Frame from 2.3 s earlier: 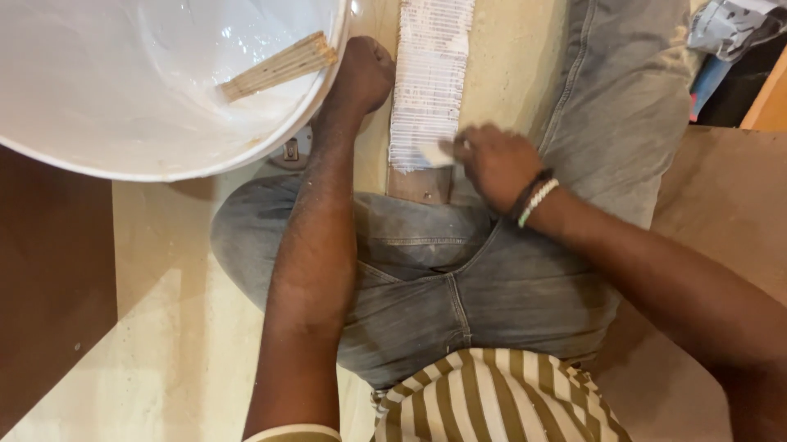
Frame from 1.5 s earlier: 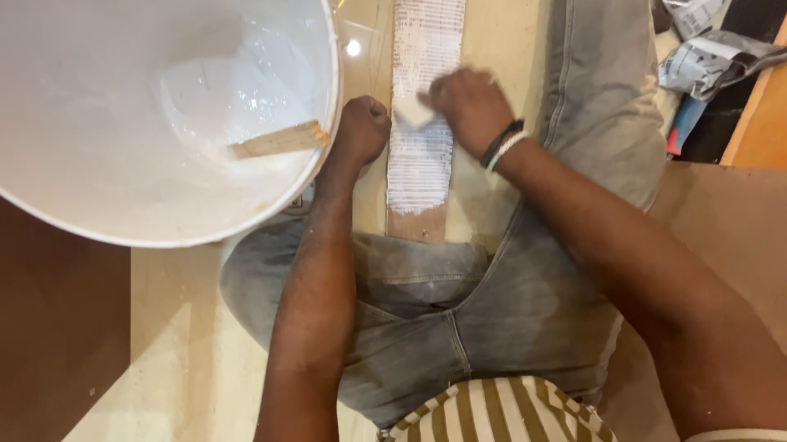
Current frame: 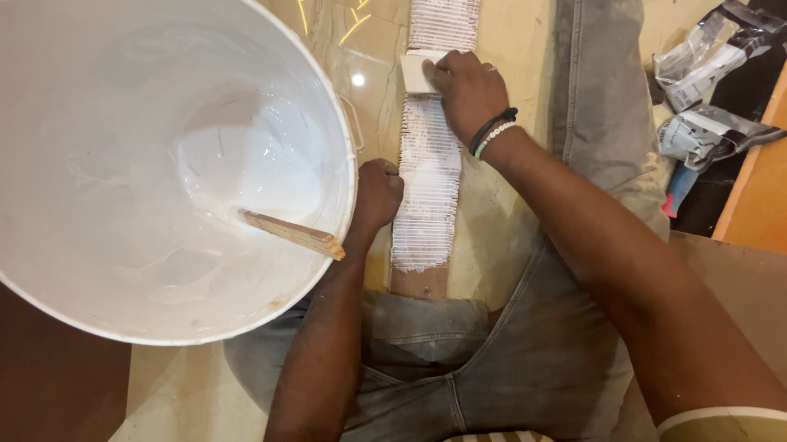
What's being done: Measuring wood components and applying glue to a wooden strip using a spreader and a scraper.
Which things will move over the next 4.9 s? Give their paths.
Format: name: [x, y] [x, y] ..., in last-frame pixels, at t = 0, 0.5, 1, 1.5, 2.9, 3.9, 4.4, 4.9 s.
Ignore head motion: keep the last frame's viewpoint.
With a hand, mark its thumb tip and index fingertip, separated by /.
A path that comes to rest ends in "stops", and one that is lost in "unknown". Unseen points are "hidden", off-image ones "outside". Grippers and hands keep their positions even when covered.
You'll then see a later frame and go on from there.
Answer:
white notched glue spreader: [422, 71] outside [454, 90] [537, 129] [629, 144] [638, 144] stops
left hand: [396, 180]/[394, 177] [397, 185]/[391, 177] [401, 190]/[388, 180] [374, 235]/[370, 217] [267, 383]/[271, 346] outside outside outside
right hand: [452, 81]/[430, 63] outside [462, 103]/[453, 87] [577, 142]/[565, 132] [644, 155]/[642, 157] [656, 148]/[662, 142] [591, 70]/[618, 52] [270, 236]/[295, 188]

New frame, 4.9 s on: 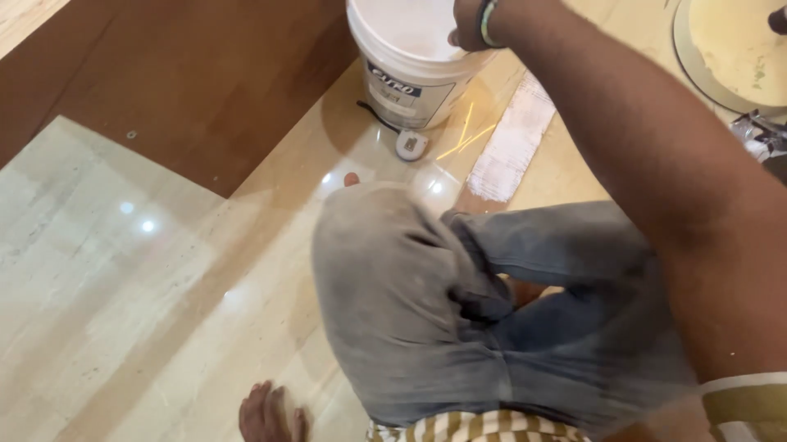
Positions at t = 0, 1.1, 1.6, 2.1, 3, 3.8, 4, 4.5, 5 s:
white plastic glue bucket: [418, 55] [481, 31] [521, 46] [499, 42] [499, 48] [502, 38] [494, 30] [490, 9] [497, 1]
wooden glue stick: hidden [491, 27] [536, 25] [495, 101] [531, 52] [452, 87] [471, 78] [585, 77] [594, 102]
left hand: [293, 410]/[273, 392] [403, 38]/[376, 21] [482, 24]/outside [454, 18]/outside [462, 29]/[454, 0] [468, 26]/outside [452, 18]/outside outside outside
right hand: [458, 55]/[480, 41] [523, 2]/[521, 6] [590, 38]/[583, 21] [542, 107]/[534, 89] [575, 72]/[563, 51] [510, 94]/[492, 94] [543, 89]/[527, 90] [648, 113]/[638, 111] [642, 133]/[634, 133]

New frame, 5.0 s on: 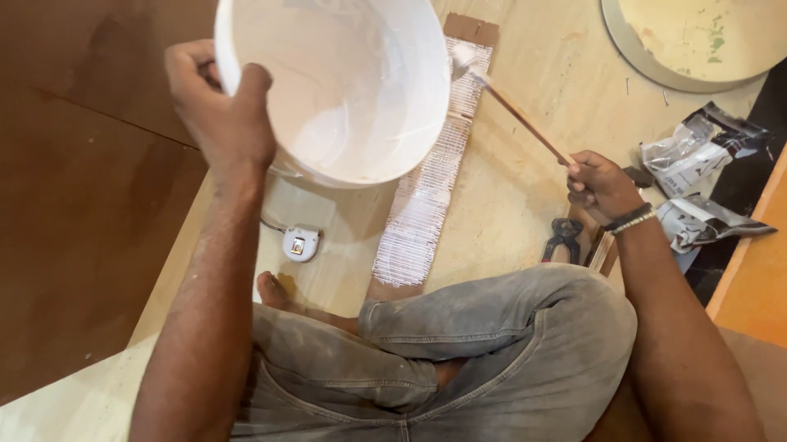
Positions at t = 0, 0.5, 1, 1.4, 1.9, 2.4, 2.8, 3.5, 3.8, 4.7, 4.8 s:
white plastic glue bucket: [332, 76] [309, 88] [315, 93] [316, 103] [328, 132] [332, 138] [335, 147] [343, 151] [348, 162] [323, 125] [324, 124]
wooden glue stick: [519, 118] [503, 142] [509, 163] [538, 189] [408, 121] [297, 124] [333, 130] [388, 131] [375, 171] [415, 132] [447, 124]
left hand: [253, 79]/[224, 63] [229, 103]/[204, 92] [239, 111]/[211, 96] [239, 122]/[209, 104] [247, 156]/[218, 125] [241, 163]/[216, 125] [247, 166]/[225, 127] [263, 168]/[238, 134] [280, 174]/[255, 135] [241, 155]/[209, 120] [238, 154]/[207, 120]
right hand: [574, 167]/[566, 165] [551, 182]/[548, 185] [548, 191]/[543, 210] [608, 212]/[603, 230] [469, 143]/[459, 127] [367, 167]/[343, 141] [399, 159]/[375, 139] [425, 162]/[425, 152] [405, 195]/[409, 187] [492, 182]/[484, 173] [532, 183]/[520, 176]

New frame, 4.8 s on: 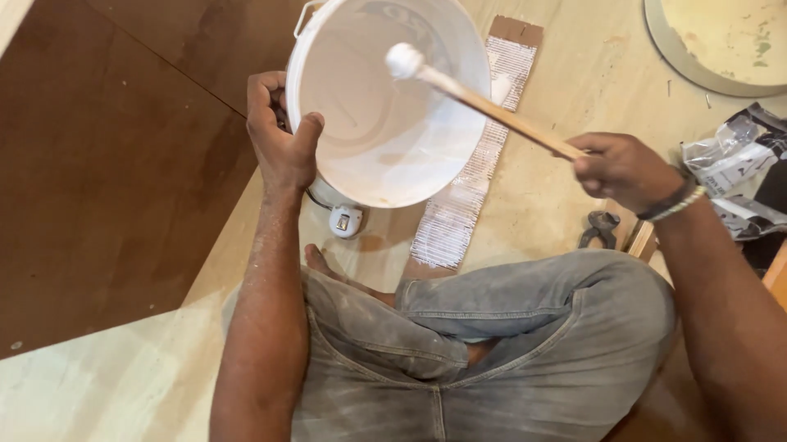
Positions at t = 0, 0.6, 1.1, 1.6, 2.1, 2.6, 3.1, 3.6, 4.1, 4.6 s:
white plastic glue bucket: [389, 98] [376, 109] [380, 116] [380, 121] [382, 121] [385, 120] [383, 128] [388, 125] [403, 137] [400, 132]
wooden glue stick: [492, 110] [556, 152] [543, 171] [528, 190] [541, 195] [511, 118] [368, 134] [399, 133] [421, 140] [367, 167]
left hand: [315, 119]/[291, 89] [305, 126]/[283, 101] [307, 130]/[287, 103] [307, 132]/[287, 105] [314, 129]/[292, 103] [319, 133]/[294, 103] [312, 135]/[292, 106] [317, 139]/[294, 106] [341, 153]/[323, 115] [331, 146]/[314, 115]
right hand: [572, 165]/[559, 161] [605, 195]/[601, 191] [576, 200]/[570, 213] [554, 216]/[557, 234] [610, 218]/[606, 238] [586, 152]/[576, 148] [432, 156]/[407, 143] [448, 168]/[430, 144] [448, 175]/[451, 168] [409, 191]/[392, 188]

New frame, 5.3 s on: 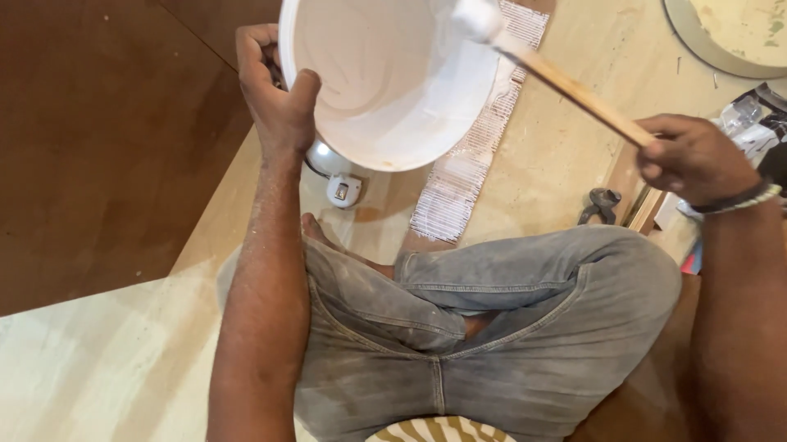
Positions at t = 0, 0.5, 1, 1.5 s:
wooden glue stick: [566, 86] [561, 133] [537, 154] [524, 172]
right hand: [644, 150]/[622, 141] [617, 172]/[607, 172] [575, 194]/[566, 196] [555, 200]/[555, 226]

